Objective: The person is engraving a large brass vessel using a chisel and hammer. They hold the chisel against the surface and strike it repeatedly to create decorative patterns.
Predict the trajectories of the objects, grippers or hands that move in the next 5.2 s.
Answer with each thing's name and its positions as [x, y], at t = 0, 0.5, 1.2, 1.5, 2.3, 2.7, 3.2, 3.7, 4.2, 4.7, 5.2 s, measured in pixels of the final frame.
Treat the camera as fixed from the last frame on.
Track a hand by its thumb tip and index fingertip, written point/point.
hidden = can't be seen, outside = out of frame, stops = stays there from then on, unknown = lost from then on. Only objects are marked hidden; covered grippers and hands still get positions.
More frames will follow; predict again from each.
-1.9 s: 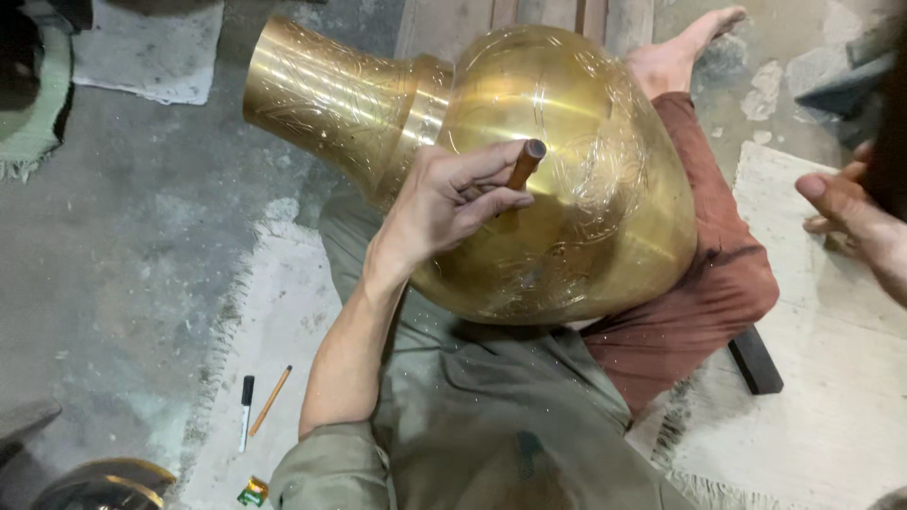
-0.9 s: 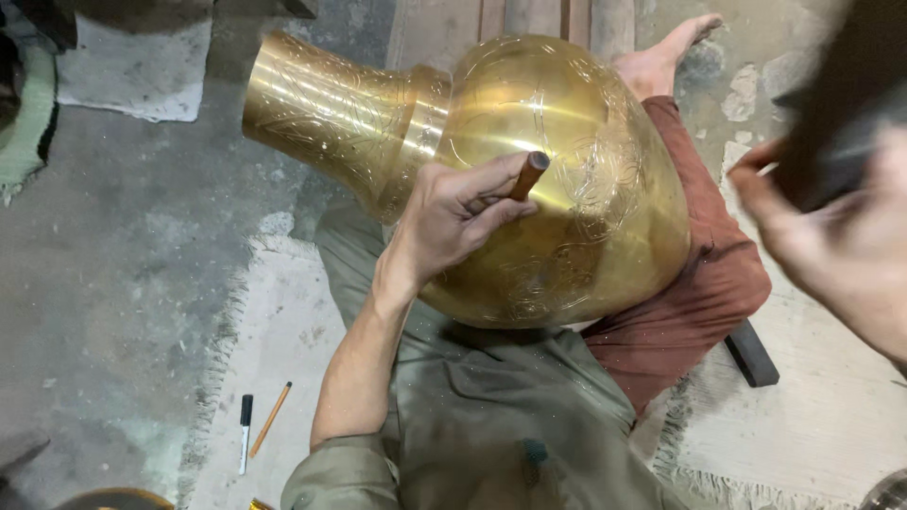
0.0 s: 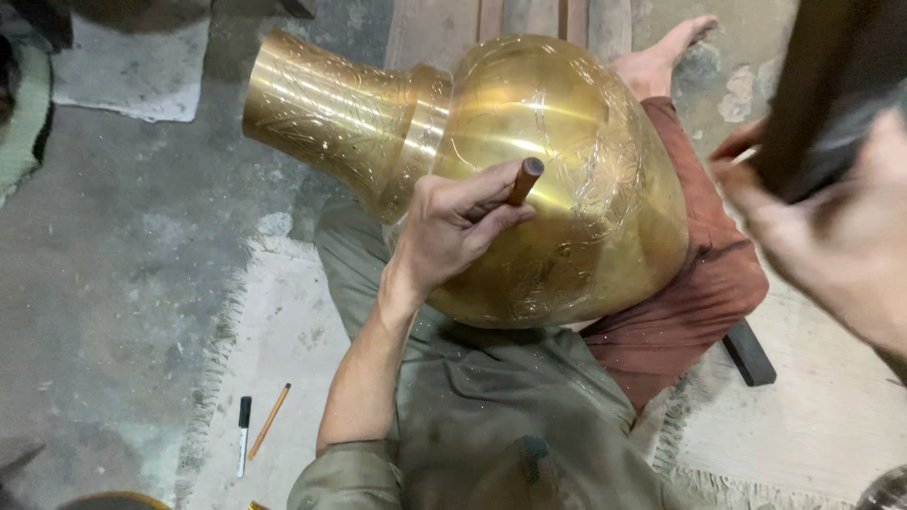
orange-handled engraving chisel: [522, 186] [517, 194] [511, 201] [510, 209] [497, 223] [497, 225] [491, 234] [489, 237] [478, 246] [412, 244] [294, 246]
flat dark wooden mallet stick: [829, 92] [627, 135] [775, 84] [764, 86] [569, 180] [605, 120] [546, 190] [524, 189] [515, 159] [554, 203] [689, 250]
left hand: [521, 215]/[527, 165] [518, 217]/[528, 170] [518, 222]/[522, 196] [513, 233]/[511, 197] [512, 231]/[507, 215] [508, 240]/[503, 208] [511, 240]/[503, 232] [500, 244]/[497, 212] [491, 254]/[485, 240] [433, 242]/[429, 240] [316, 244]/[302, 234]
right hand: [725, 172]/[766, 123] [721, 175]/[741, 133] [715, 176]/[733, 118] [720, 182]/[740, 127] [702, 202]/[689, 151] [664, 179]/[669, 126] [667, 213]/[658, 158] [662, 183]/[640, 150] [664, 207]/[654, 160] [670, 224]/[658, 189] [641, 287]/[650, 285]

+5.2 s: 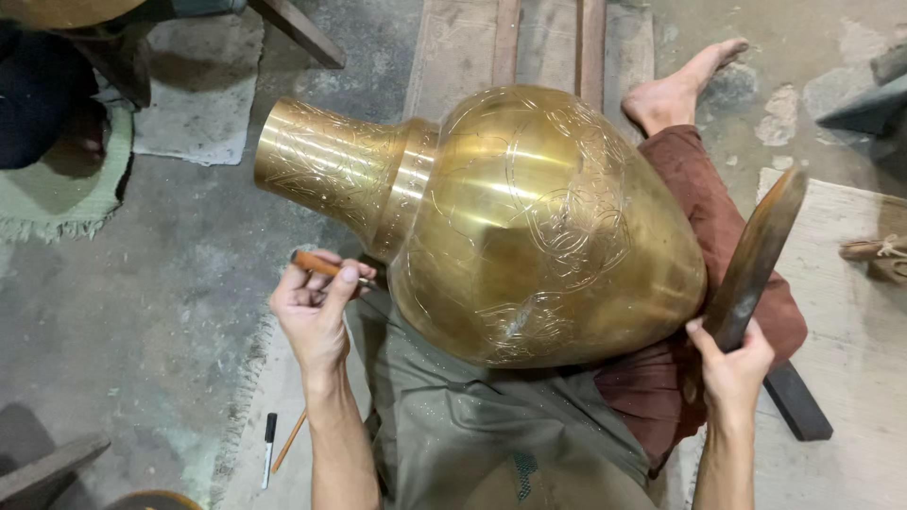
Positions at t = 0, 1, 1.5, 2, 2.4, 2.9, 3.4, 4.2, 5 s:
orange-handled engraving chisel: [330, 269] [478, 157] [518, 164] [529, 188] [535, 186] stops
flat dark wooden mallet stick: [747, 276] [701, 294] [690, 265] [775, 197] [698, 195] [664, 213] [829, 167] [787, 181] [699, 215]
left hand: [350, 267]/[338, 258] [498, 179]/[497, 153] [523, 193]/[547, 135] [523, 203]/[559, 166] [524, 202]/[564, 165] [518, 207]/[558, 167] [523, 209]/[556, 154] [524, 207]/[555, 159] [530, 212]/[560, 166]
right hand: [690, 315]/[702, 314] [661, 332]/[686, 315] [664, 320]/[693, 298] [704, 268]/[742, 230] [698, 240]/[738, 198] [729, 266]/[745, 215] [741, 238]/[786, 189] [752, 235]/[785, 199] [780, 261]/[795, 210]

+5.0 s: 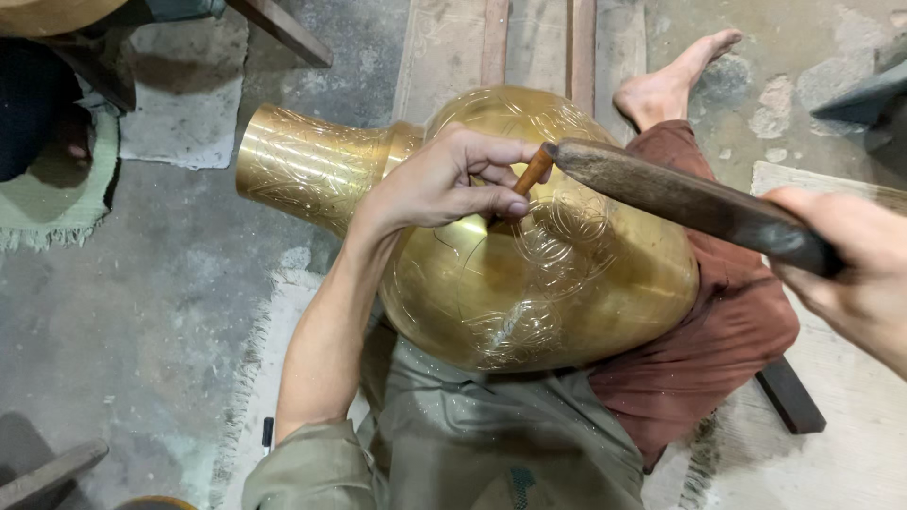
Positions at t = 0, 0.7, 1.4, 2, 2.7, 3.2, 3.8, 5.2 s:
orange-handled engraving chisel: [527, 178] [523, 180] [523, 177] [529, 177] [525, 180] [521, 180] [530, 178] [568, 180]
flat dark wooden mallet stick: [694, 207] [801, 184] [877, 147] [888, 132] [819, 180] [884, 109] [901, 86] [765, 162]
left hand: [524, 207]/[553, 161] [521, 208]/[548, 161] [521, 208]/[546, 160] [527, 209]/[551, 152] [523, 211]/[544, 155] [518, 208]/[537, 152] [528, 207]/[547, 155] [574, 211]/[590, 150]
right hand: [775, 252]/[791, 200] [772, 226]/[792, 215] [806, 213]/[828, 206] [809, 215]/[829, 204] [796, 225]/[803, 177] [802, 217]/[815, 159] [838, 208]/[849, 159] [870, 214]/[884, 173]

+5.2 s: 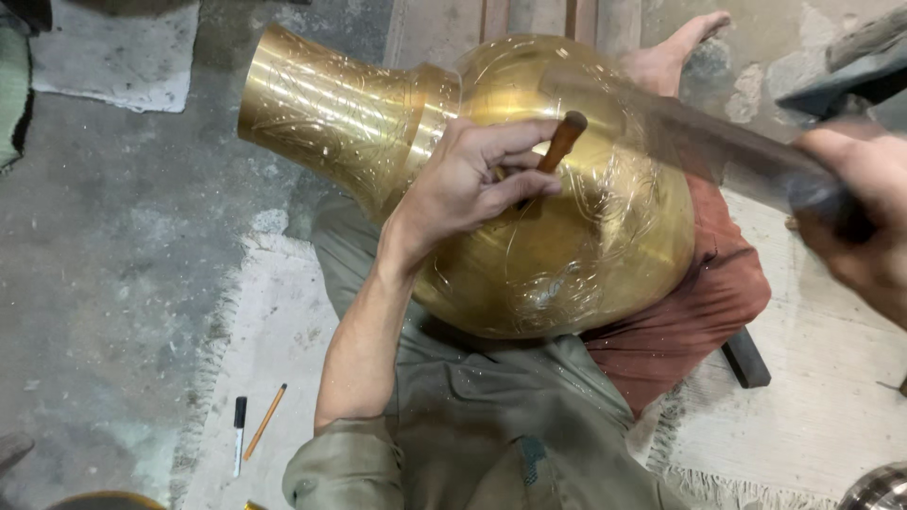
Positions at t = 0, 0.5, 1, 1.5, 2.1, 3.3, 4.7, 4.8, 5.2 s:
orange-handled engraving chisel: [554, 153] [558, 158] [563, 164] [568, 168] [564, 172] [562, 185] [563, 193] stops
flat dark wooden mallet stick: [716, 149] outside [706, 141] [906, 166] outside [840, 114] [879, 135] [655, 155] [846, 127]
left hand: [558, 184]/[576, 124] [564, 186]/[585, 116] [566, 195]/[584, 139] [564, 200]/[586, 140] [560, 202]/[578, 149] [565, 213]/[576, 169] [561, 218]/[576, 182] [564, 220]/[577, 185] [560, 229]/[568, 186]
right hand: [798, 198]/[810, 164] [820, 190]/[824, 154] [816, 195]/[828, 134] [816, 189]/[832, 165] [819, 183]/[832, 134] [792, 216]/[786, 132] [780, 199]/[796, 134] [776, 205]/[778, 153] [793, 191]/[817, 151]

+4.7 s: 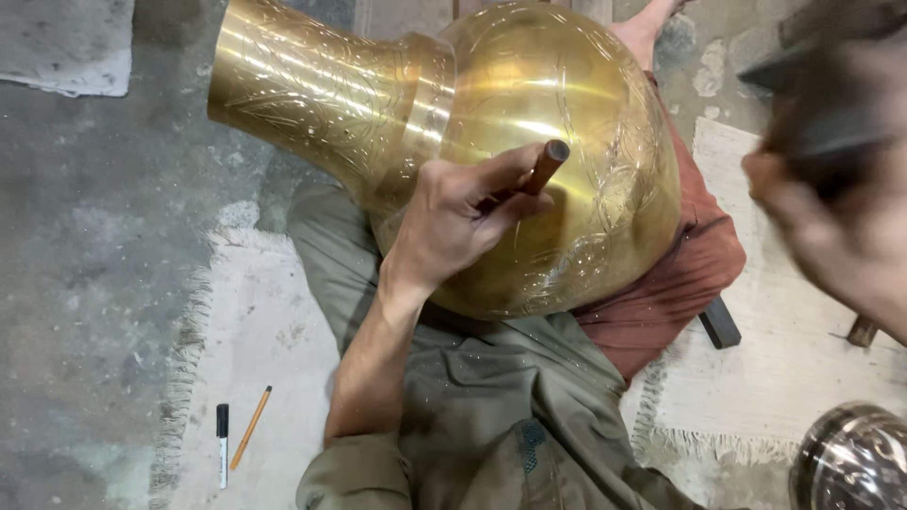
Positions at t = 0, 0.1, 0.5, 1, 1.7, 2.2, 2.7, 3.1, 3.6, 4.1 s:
orange-handled engraving chisel: [540, 173] [537, 175] [539, 179] [536, 191] [523, 190] [522, 196] [515, 197] [513, 202] [511, 211] [502, 232]
flat dark wooden mallet stick: [829, 106] [625, 132] [799, 100] [604, 151] [612, 131] [578, 154] [855, 113] [781, 137] [683, 127] [559, 192]
left hand: [538, 198]/[552, 162] [542, 200]/[554, 165] [538, 210]/[544, 166] [540, 216]/[545, 196] [533, 213]/[529, 166] [529, 214]/[529, 191] [524, 212]/[512, 171] [529, 219]/[519, 177] [526, 224]/[513, 181] [523, 232]/[520, 216]
right hand: [742, 170]/[756, 108] [738, 177]/[740, 126] [753, 163]/[773, 124] [757, 187]/[749, 138] [734, 187]/[727, 142] [734, 188]/[721, 135] [739, 162]/[744, 116] [734, 174]/[715, 137] [738, 202]/[691, 149] [719, 174]/[676, 133]

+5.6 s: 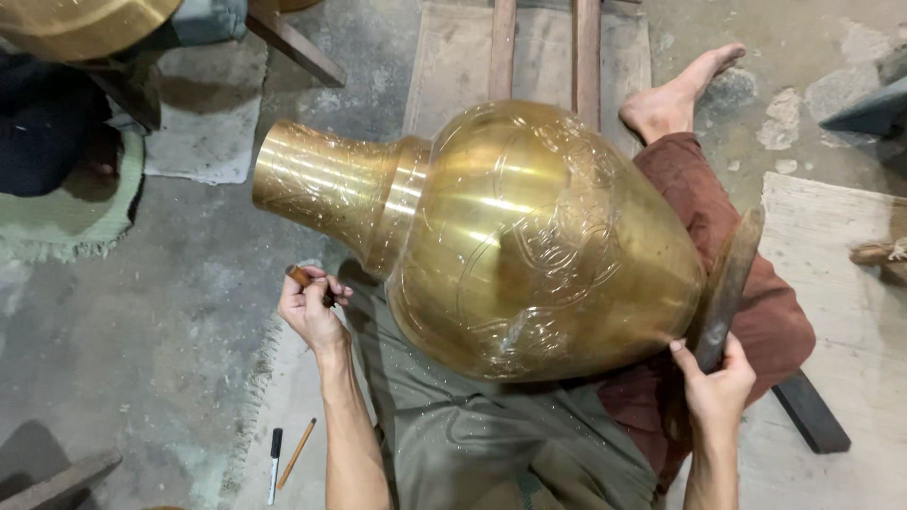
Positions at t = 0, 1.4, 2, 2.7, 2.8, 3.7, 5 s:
orange-handled engraving chisel: [313, 285] hidden hidden [297, 258] [295, 264] [483, 167] [507, 184]
flat dark wooden mallet stick: [724, 300] [710, 338] [710, 338] [710, 338] [710, 338] [796, 342] [721, 234]
left hand: [317, 272]/[319, 267] [249, 223]/[282, 186] [241, 227]/[276, 177] [275, 235]/[299, 224] [289, 242]/[304, 231] [497, 195]/[501, 159] [511, 211]/[538, 154]
right hand: [673, 333]/[695, 317] [643, 375]/[726, 320] [650, 264]/[675, 207] [669, 276]/[692, 252] [691, 316]/[723, 301] [660, 371]/[665, 354] [656, 324]/[678, 322]

